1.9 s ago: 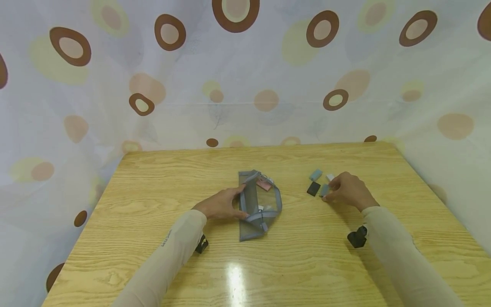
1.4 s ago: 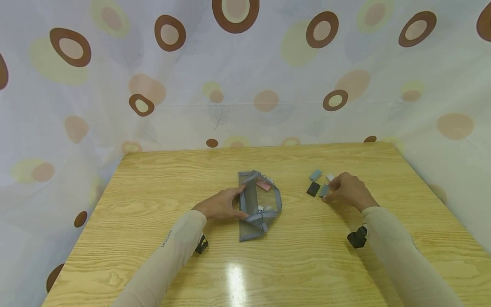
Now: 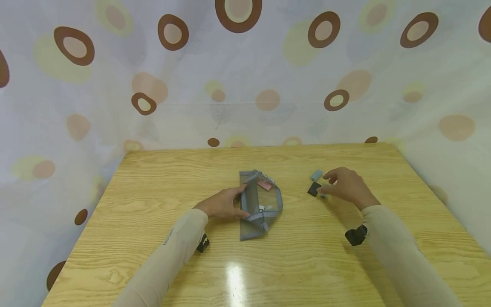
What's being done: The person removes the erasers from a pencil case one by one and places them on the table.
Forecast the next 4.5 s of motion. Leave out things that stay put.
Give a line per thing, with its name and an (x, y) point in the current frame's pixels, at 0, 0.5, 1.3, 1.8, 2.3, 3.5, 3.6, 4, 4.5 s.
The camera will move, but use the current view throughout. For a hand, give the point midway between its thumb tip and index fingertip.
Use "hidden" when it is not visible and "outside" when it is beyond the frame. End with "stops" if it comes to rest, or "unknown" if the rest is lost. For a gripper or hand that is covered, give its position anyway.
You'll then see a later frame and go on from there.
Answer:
right hand: (322, 183) (303, 180) (275, 191) (270, 192) (271, 187) stops

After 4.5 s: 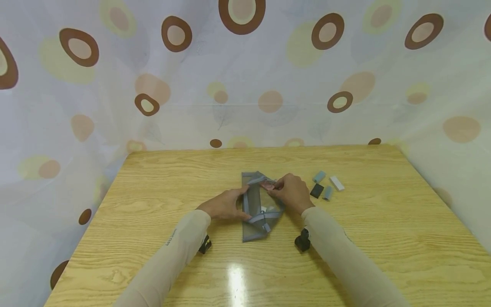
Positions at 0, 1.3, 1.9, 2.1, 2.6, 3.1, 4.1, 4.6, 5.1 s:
pink eraser: (268, 185) (277, 185) (300, 179) (304, 184) (308, 193) (308, 196) stops
right hand: (275, 189) (287, 188) (308, 182) (313, 187) (316, 195) (316, 200) (316, 203) stops

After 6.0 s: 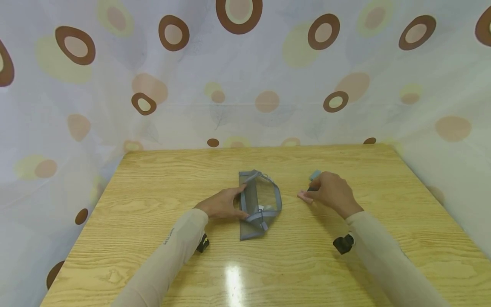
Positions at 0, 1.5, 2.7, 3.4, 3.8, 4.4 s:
right hand: (310, 194) (275, 204) (278, 209) stops

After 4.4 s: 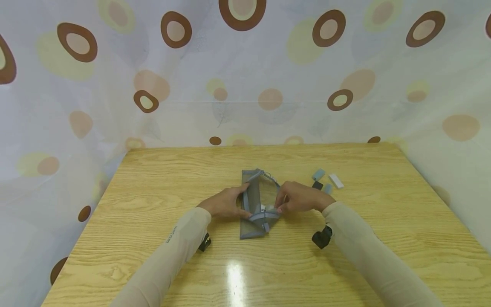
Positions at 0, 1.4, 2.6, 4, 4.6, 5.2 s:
long gray-blue eraser: (271, 211) (273, 209) (272, 208) (287, 192) (312, 186) (334, 187)
right hand: (281, 210) (283, 207) (281, 206) (296, 188) (321, 182) (342, 185)

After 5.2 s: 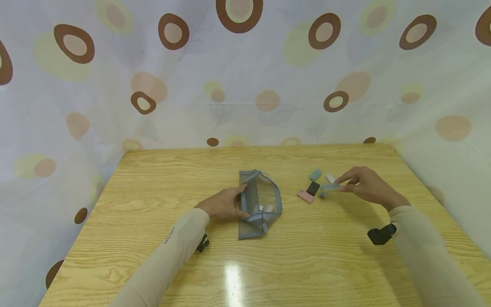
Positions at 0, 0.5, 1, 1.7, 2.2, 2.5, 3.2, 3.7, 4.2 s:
long gray-blue eraser: (331, 187) (340, 191) (342, 196) stops
right hand: (339, 185) (347, 190) (349, 194) (349, 198) (349, 199) (348, 199) (348, 198) (334, 184) (305, 184)

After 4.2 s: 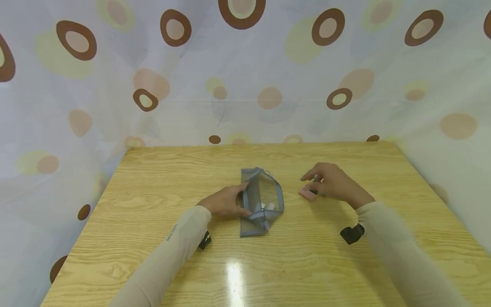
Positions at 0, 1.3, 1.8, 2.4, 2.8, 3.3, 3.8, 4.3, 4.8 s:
thick white eraser: (271, 206) (271, 206) (270, 207) (270, 207) (270, 207) (273, 204) (285, 195) (300, 190) (312, 193)
right hand: (307, 183) (276, 204) (277, 204) (276, 204) (277, 202) (282, 198) (292, 190) (308, 188) (321, 189)

